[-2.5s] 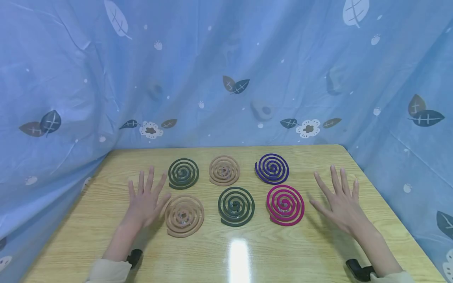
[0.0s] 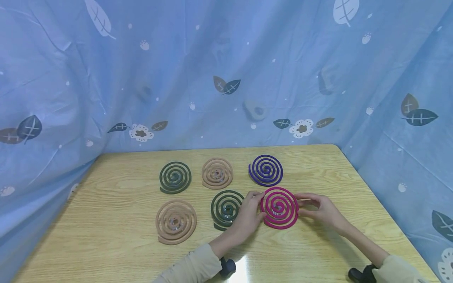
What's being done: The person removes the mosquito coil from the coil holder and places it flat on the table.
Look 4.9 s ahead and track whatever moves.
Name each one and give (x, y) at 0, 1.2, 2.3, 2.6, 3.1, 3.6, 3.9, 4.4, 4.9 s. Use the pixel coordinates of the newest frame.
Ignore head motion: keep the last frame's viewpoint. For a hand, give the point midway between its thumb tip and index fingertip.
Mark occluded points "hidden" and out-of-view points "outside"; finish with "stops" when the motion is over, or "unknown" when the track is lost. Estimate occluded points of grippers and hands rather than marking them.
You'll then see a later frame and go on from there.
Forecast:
magenta mosquito coil: (280, 208) (280, 208) (291, 213) (295, 213) (302, 215) (311, 214) (315, 214) (312, 215) (311, 216)
left hand: (267, 204) (267, 206) (277, 213) (281, 213) (289, 215) (298, 215) stops
right hand: (298, 206) (298, 208) (311, 212) (315, 213) (323, 214) (332, 214) (336, 214) (332, 212) (329, 212)

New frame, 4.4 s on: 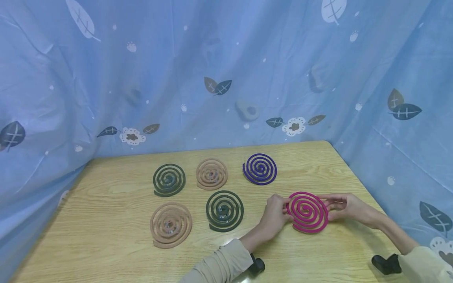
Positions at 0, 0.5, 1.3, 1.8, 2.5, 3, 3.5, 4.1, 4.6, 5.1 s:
left hand: (295, 211) (294, 213) (293, 211) (293, 212) (292, 218) (291, 218) (292, 217) (293, 216) (294, 214) (275, 173)
right hand: (326, 208) (324, 208) (323, 208) (322, 209) (322, 211) (321, 211) (319, 210) (320, 210) (320, 210) (318, 190)

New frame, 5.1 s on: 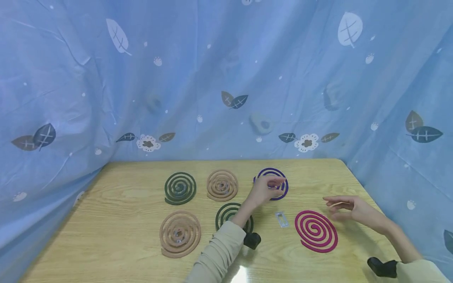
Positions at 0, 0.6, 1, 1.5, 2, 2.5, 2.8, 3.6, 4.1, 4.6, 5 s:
purple mosquito coil: (271, 184) (271, 184) (271, 184) (271, 184) (272, 183) (272, 181) (272, 184) (275, 181) (279, 180) (283, 181) (287, 183)
left hand: (287, 187) (266, 174) (264, 176) (264, 175) (262, 174) (261, 173) (261, 175) (263, 177) (266, 179) (269, 182) (273, 182)
right hand: (331, 208) (304, 191) (296, 188) (290, 187) (288, 186) (289, 184) (289, 184) (290, 182) (294, 182) (299, 183) (303, 184)

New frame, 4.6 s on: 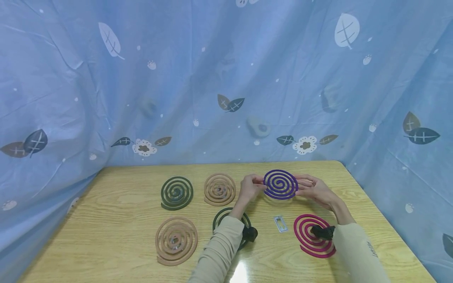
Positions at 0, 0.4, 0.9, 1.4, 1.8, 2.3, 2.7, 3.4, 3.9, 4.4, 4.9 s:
purple mosquito coil: (281, 185) (285, 186) (293, 188) (300, 188) stops
left hand: (267, 185) (271, 185) (279, 190) (287, 190) (288, 190) (288, 191) stops
right hand: (298, 186) (302, 187) (310, 189) (317, 190) stops

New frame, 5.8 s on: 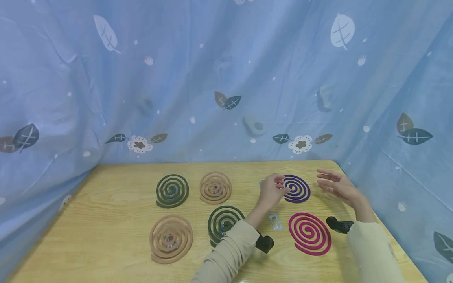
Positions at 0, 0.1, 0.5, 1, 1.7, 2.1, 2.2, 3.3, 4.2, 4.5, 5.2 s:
dark green mosquito coil: (227, 227) (227, 227) (227, 227) (227, 227) (227, 227) (228, 227) (228, 227) (227, 224) (242, 225) (246, 226) (252, 233)
left hand: (289, 185) (289, 185) (283, 197) (243, 211) (216, 223) (213, 225) (213, 225) (212, 226) (228, 228) (232, 230) (238, 237)
right hand: (322, 177) (321, 177) (311, 185) (287, 209) (253, 225) (247, 227) (245, 227) (243, 226) (262, 229) (267, 229) (272, 235)

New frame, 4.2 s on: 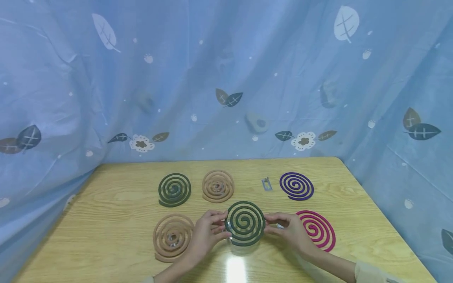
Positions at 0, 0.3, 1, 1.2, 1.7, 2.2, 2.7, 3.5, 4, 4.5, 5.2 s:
dark green mosquito coil: (245, 223) (250, 225) (255, 231) (256, 235) stops
left hand: (231, 226) (236, 229) (241, 235) (243, 238) (245, 242) (247, 241) (245, 238) (243, 238) (242, 239) (242, 240) (243, 243)
right hand: (265, 227) (270, 228) (276, 234) stops

